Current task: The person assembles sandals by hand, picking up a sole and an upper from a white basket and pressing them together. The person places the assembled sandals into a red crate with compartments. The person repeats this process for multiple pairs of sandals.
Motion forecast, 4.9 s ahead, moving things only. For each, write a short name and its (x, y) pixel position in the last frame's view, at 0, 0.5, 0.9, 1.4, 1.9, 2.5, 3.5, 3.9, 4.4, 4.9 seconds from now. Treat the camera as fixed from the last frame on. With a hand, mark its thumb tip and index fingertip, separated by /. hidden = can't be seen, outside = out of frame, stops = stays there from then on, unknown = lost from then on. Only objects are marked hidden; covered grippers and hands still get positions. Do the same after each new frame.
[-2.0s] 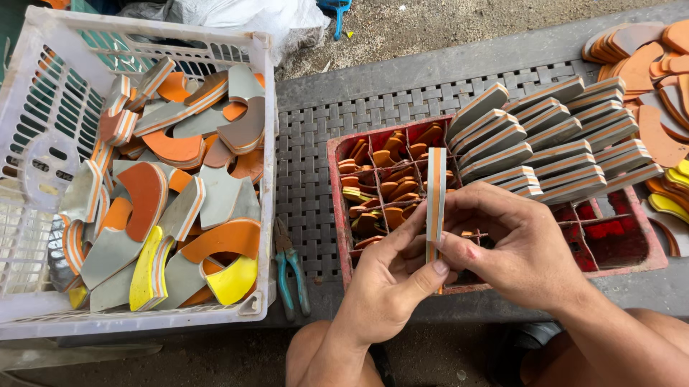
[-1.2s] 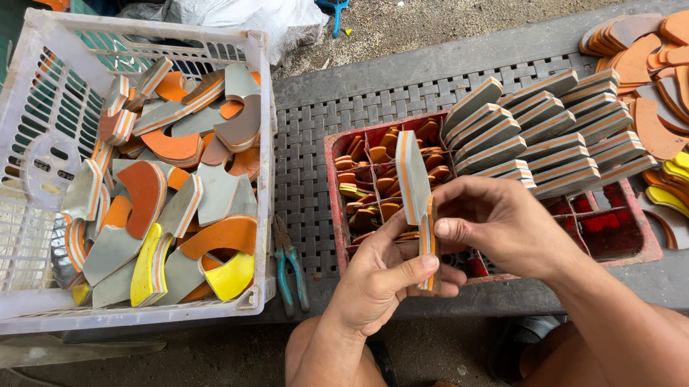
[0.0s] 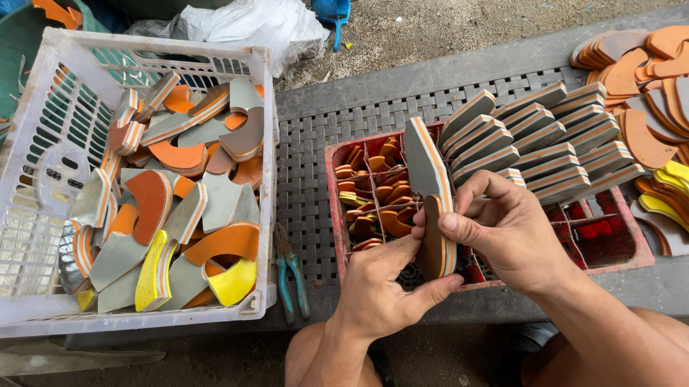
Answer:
gray knife-shaped foam piece with brown handle: (434, 196) (433, 198) (423, 185) (424, 201) (490, 156) (530, 157) (455, 206) (421, 209) (433, 203) (427, 205)
brown curved foam handle piece: hidden hidden hidden hidden hidden hidden (412, 243) (423, 246) stops
left hand: (461, 281)/(436, 244) (465, 280)/(439, 252) (466, 268)/(416, 228) (444, 252)/(434, 257) (339, 219)/(334, 215) (358, 233)/(357, 228) (408, 236)/(400, 221) (422, 247)/(410, 215) stops
right hand: (450, 217)/(460, 211) (447, 212)/(460, 211) (454, 207)/(457, 187) (437, 220)/(436, 212) (503, 160)/(472, 162) (505, 171)/(484, 159) (426, 221)/(418, 210) (435, 222)/(414, 206) (431, 216)/(420, 207) (429, 216)/(421, 213)

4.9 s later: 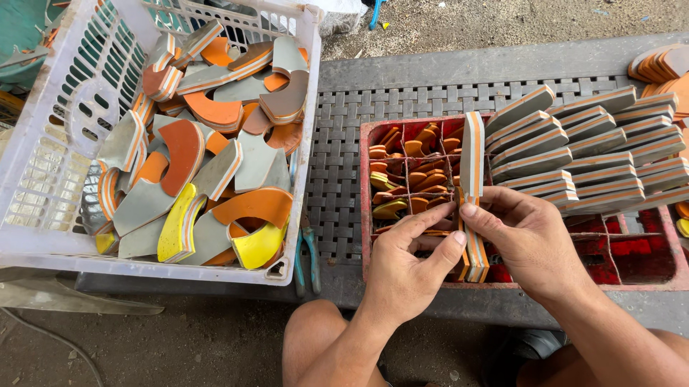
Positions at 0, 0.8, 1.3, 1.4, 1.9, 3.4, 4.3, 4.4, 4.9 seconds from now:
gray knife-shaped foam piece with brown handle: (473, 196) (472, 196) (474, 193) (488, 194) (499, 189) (507, 199) (480, 204) (483, 205) (523, 205)
brown curved foam handle piece: (462, 231) (461, 233) (462, 222) (467, 221) (477, 220) (470, 227) (458, 229) (459, 229) (483, 237)
left hand: (463, 237)/(452, 205) (460, 236)/(454, 206) (468, 237)/(461, 204) (471, 242)/(463, 206) (477, 245)/(471, 220) (512, 310)/(453, 185) (478, 248)/(443, 203) (479, 248)/(439, 202) (476, 249)/(479, 239)
right hand: (471, 208)/(460, 204) (468, 208)/(457, 205) (465, 208)/(464, 193) (471, 206)/(473, 190) (483, 198)/(477, 186) (486, 208)/(477, 191) (465, 222)/(460, 199) (465, 223)/(460, 200) (493, 213)/(474, 180)

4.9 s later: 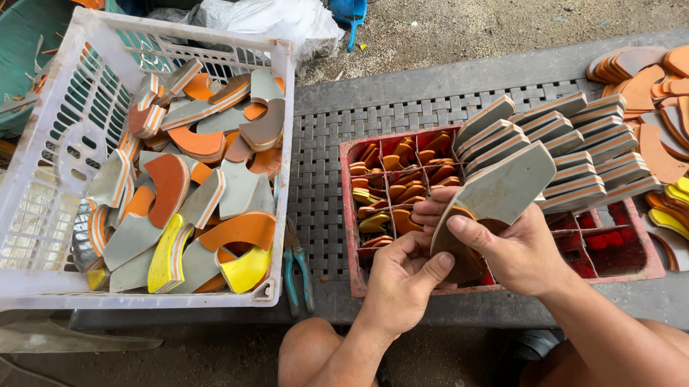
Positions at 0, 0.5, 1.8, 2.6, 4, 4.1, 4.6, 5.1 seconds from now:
gray knife-shaped foam piece with brown handle: (484, 210) (483, 205) (459, 257) (444, 221) (125, 193) stops
brown curved foam handle piece: (452, 243) (449, 239) (445, 293) (410, 262) (89, 211) stops
left hand: (447, 255)/(451, 246) (442, 253)/(464, 257) (445, 254)/(469, 286) (386, 245)/(416, 255) (400, 224)/(389, 222) (387, 216)/(378, 212) (370, 218)/(363, 213) (374, 224)/(366, 215)
right hand: (455, 220)/(439, 190) (463, 221)/(449, 203) (500, 184)/(430, 211) (516, 161)/(471, 174) (515, 220)/(537, 202) (512, 217)/(542, 201) (526, 224)/(539, 197) (537, 202)/(537, 187)

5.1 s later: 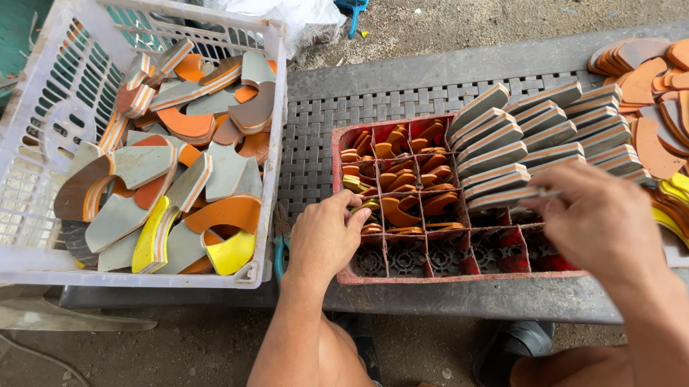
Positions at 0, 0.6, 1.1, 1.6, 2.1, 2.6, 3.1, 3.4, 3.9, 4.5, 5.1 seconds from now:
gray knife-shaped foam piece with orange stripe: (527, 196) (520, 190) (484, 217) (375, 215) (351, 200) (362, 207) (348, 213) (362, 213) (364, 212) (366, 208) (415, 215)
gray knife-shaped foam piece with orange stripe: (497, 199) (525, 153) (531, 156) (522, 169) (511, 185) (504, 189) (514, 180) stops
orange curved foam handle piece: hidden hidden hidden hidden (441, 201) (441, 201) (441, 201) (433, 202) (419, 204) (402, 206) (385, 233)
left hand: (366, 211)/(359, 202) (429, 217)/(412, 183) (498, 218)/(473, 194) (395, 206)/(373, 189) (358, 194)/(358, 173) (363, 207)/(357, 191) (350, 214)/(348, 183) (365, 214)/(362, 181) (365, 211)/(362, 179) (368, 209)/(362, 179) (414, 227)/(409, 189)
right hand: (532, 193)/(534, 177) (567, 187)/(583, 172) (518, 188)/(550, 121) (536, 176)/(546, 147) (556, 174)/(536, 165) (498, 194)/(495, 198) (462, 239)/(443, 222) (419, 227)/(412, 216) (423, 226)/(412, 222) (432, 192)/(427, 178) (409, 257)/(408, 200)

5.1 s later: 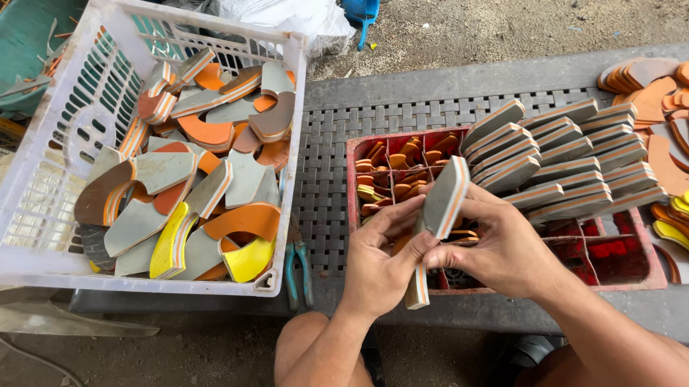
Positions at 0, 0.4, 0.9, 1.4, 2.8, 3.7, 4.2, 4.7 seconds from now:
gray knife-shaped foam piece with orange stripe: (434, 226) (491, 195) (478, 207) (464, 208) (465, 207) (463, 204) (462, 205) (468, 200)
orange curved foam handle piece: (404, 243) (406, 226) (427, 225) (441, 233) (447, 231) (445, 228) (443, 229) (449, 226)
left hand: (434, 237)/(428, 199) (421, 225)/(413, 193) (440, 235)/(430, 205) (445, 235)/(441, 217) (450, 242)/(443, 223) (446, 241)/(439, 221) (447, 239)/(442, 220) (451, 236)/(444, 212)
right hand: (428, 267)/(426, 211) (477, 206)/(463, 176) (461, 224)/(454, 193) (454, 223)/(448, 205) (456, 224)/(451, 202) (455, 219)/(453, 196) (451, 220)/(450, 197) (455, 216)/(456, 195)

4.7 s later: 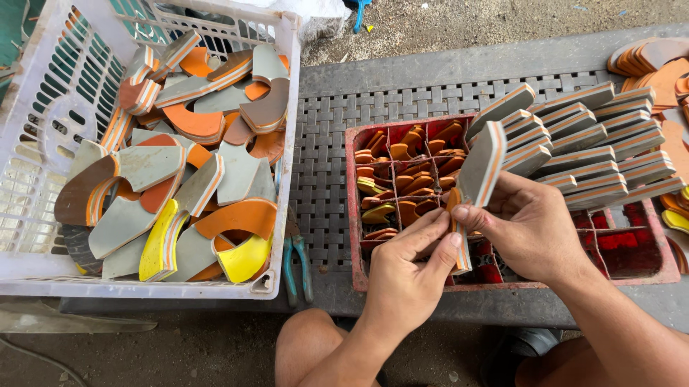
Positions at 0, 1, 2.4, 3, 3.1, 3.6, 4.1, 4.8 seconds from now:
gray knife-shaped foam piece with orange stripe: (474, 196) (484, 195) (504, 197) (486, 187) (489, 190) (477, 204) (501, 179) (512, 200)
orange curved foam handle piece: (453, 223) (453, 223) (469, 237) (470, 239) (480, 244) (492, 253) (479, 217) (480, 250)
left hand: (457, 236)/(448, 209) (462, 253)/(451, 213) (484, 261)/(487, 241) (480, 267)/(445, 219) (483, 277)/(456, 214) (488, 288)/(472, 253) (494, 250)/(470, 220) (464, 249)/(487, 261)
right hand: (459, 212)/(459, 189) (465, 207)/(462, 186) (472, 226)/(450, 212) (485, 207)/(461, 203) (491, 206)/(465, 201) (483, 216)/(455, 222) (483, 200)/(475, 193) (493, 223)/(469, 205)

